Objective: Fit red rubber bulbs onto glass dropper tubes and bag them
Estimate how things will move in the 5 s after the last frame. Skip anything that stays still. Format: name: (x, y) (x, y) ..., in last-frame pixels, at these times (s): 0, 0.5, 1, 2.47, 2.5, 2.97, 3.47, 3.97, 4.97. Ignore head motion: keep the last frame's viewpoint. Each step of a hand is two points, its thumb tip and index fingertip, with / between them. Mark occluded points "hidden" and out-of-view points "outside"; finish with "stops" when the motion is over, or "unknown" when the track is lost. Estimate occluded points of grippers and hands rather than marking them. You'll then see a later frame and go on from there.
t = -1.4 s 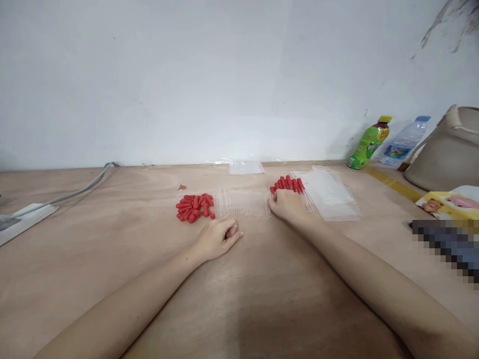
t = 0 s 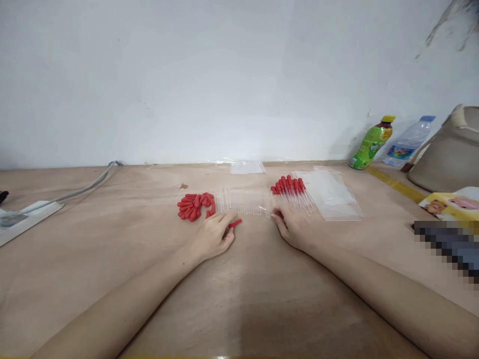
red rubber bulb: (235, 223) (238, 221) (241, 221) (241, 231) (242, 231) (244, 226) (274, 189) stops
glass dropper tube: (267, 211) (256, 221) (257, 223) (257, 230) (257, 230) (259, 226) hidden hidden hidden
left hand: (230, 228)/(237, 220) (241, 223)/(244, 223) (244, 224)/(247, 223) (247, 235)/(249, 231) (247, 235)/(249, 231) (244, 232)/(246, 218) (242, 231)/(246, 226) (242, 230)/(246, 227) (220, 210)/(213, 210)
right hand: (277, 215)/(275, 216) (268, 224)/(261, 222) (265, 227)/(258, 225) (262, 230)/(258, 234) (261, 230)/(258, 234) (264, 225)/(264, 230) (278, 193)/(280, 200) (276, 191)/(280, 197) (273, 202)/(275, 205)

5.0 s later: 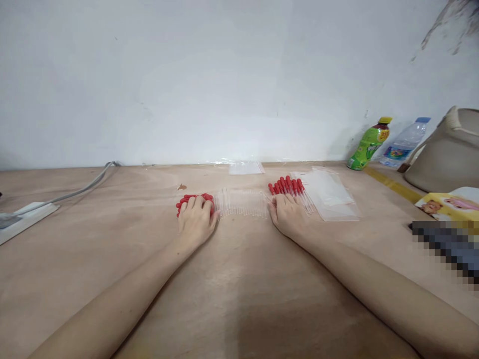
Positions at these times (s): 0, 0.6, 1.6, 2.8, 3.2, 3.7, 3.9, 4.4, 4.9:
red rubber bulb: hidden (225, 208) (242, 224) (241, 224) (241, 229) (241, 231) (241, 230) (261, 194) (272, 190)
glass dropper tube: hidden (270, 207) (258, 223) (257, 224) (258, 227) (256, 230) (255, 230) (273, 202) hidden
left hand: (219, 211)/(212, 210) (225, 213)/(222, 214) (246, 227)/(248, 225) (246, 229)/(248, 225) (246, 232)/(248, 232) (247, 234)/(248, 232) (247, 234)/(248, 231) (242, 229)/(243, 219) (241, 230)/(242, 226)
right hand: (272, 203)/(275, 205) (275, 215)/(268, 210) (266, 227)/(263, 227) (265, 226)/(262, 226) (265, 227)/(264, 231) (260, 229)/(263, 237) (259, 228)/(263, 237) (277, 205)/(278, 213) (276, 195)/(284, 206)

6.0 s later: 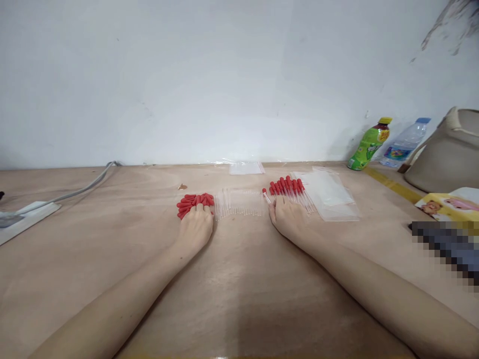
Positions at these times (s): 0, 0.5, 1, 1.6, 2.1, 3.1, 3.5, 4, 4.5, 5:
red rubber bulb: hidden (242, 223) (243, 228) (242, 230) (240, 227) (240, 229) (264, 193) (266, 191) hidden hidden
glass dropper tube: (268, 199) (257, 222) (256, 227) (255, 229) (256, 227) (255, 228) (274, 203) hidden hidden hidden
left hand: (212, 214)/(206, 216) (245, 225)/(249, 223) (246, 228)/(249, 231) (246, 231)/(248, 233) (246, 229)/(247, 229) (247, 232)/(248, 231) (235, 225)/(234, 214) (217, 219)/(217, 217) (213, 215)/(210, 212) (209, 207)/(208, 205)
right hand: (272, 204)/(276, 207) (267, 225)/(261, 223) (264, 227)/(257, 228) (266, 228)/(258, 229) (266, 226)/(262, 229) (257, 229)/(259, 235) (275, 205)/(279, 216) (271, 193)/(276, 199) (266, 202)/(268, 205) (271, 203)/(274, 206)

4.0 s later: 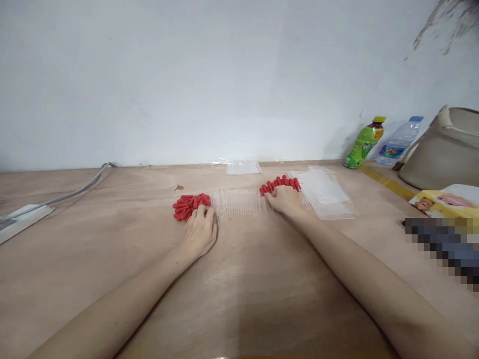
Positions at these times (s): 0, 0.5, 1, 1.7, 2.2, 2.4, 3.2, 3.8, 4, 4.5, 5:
red rubber bulb: hidden hidden hidden (223, 208) (238, 224) (238, 225) (240, 230) (239, 230) (239, 228) (238, 232) (237, 233)
glass dropper tube: hidden hidden (265, 200) (263, 212) (255, 218) (254, 222) (253, 228) (255, 228) (256, 225) (253, 231) (252, 232)
left hand: (214, 220)/(214, 217) (210, 215)/(206, 212) (206, 208)/(205, 205) (221, 212)/(229, 205) (241, 229)/(243, 217) (243, 229)/(243, 223) (244, 232)/(247, 232) (245, 233)/(247, 231) (244, 232)/(246, 229) (244, 235)/(245, 234) (244, 236)/(246, 235)
right hand: (268, 192)/(273, 199) (263, 202)/(265, 205) (268, 203)/(271, 205) (271, 215)/(268, 213) (265, 222)/(263, 223) (264, 224)/(260, 225) (263, 226)/(258, 228) (264, 225)/(258, 228) (264, 225)/(262, 226) (261, 230)/(261, 235) (257, 231)/(262, 241)

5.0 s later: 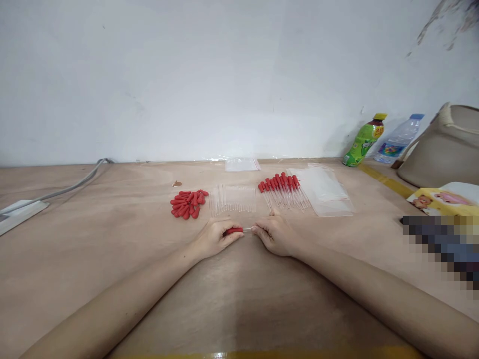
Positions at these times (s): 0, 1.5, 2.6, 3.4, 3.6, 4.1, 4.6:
red rubber bulb: (235, 230) (262, 187) hidden hidden hidden hidden hidden
red rubber bulb: hidden hidden hidden (223, 225) (232, 225) (232, 224) (233, 229)
glass dropper tube: hidden hidden (263, 202) (259, 208) (252, 216) (246, 223) (248, 228)
left hand: (242, 233)/(244, 232) (238, 228)/(240, 226) (211, 195)/(206, 193) (237, 228)/(236, 224) (239, 229)/(235, 220) (238, 227)/(236, 227) (240, 232)/(239, 232)
right hand: (255, 228)/(260, 238) (264, 192)/(267, 196) (268, 206)/(272, 208) (266, 213)/(262, 210) (262, 220)/(255, 219) (256, 227)/(251, 225) (261, 227)/(255, 231)

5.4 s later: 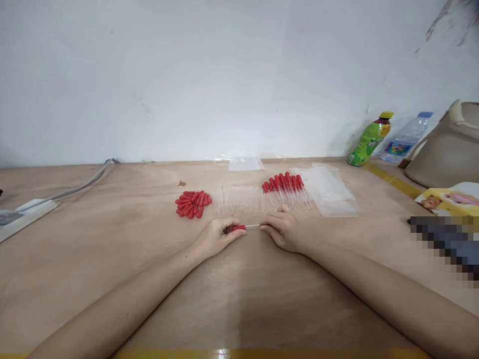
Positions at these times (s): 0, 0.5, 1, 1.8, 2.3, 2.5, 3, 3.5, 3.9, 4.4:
red rubber bulb: (238, 227) (238, 230) (247, 221) (265, 187) hidden hidden hidden hidden hidden hidden
glass dropper tube: hidden hidden hidden hidden hidden (265, 194) (267, 205) (266, 209) (261, 219) (256, 224)
left hand: (245, 231)/(245, 231) (245, 235)/(245, 233) (241, 231)/(243, 222) (240, 229)/(242, 227) (234, 222)/(235, 221) (213, 207)/(212, 208) (207, 202)/(201, 205) (228, 224)/(228, 223) (245, 231)/(243, 229) (244, 226)/(246, 225)
right hand: (264, 225)/(263, 229) (259, 228)/(264, 236) (267, 219)/(268, 225) (268, 191)/(273, 198) (264, 197)/(268, 200) (269, 197)/(273, 199) (275, 211)/(278, 214) (275, 214)/(270, 213) (269, 222)/(262, 220) (265, 227)/(257, 226)

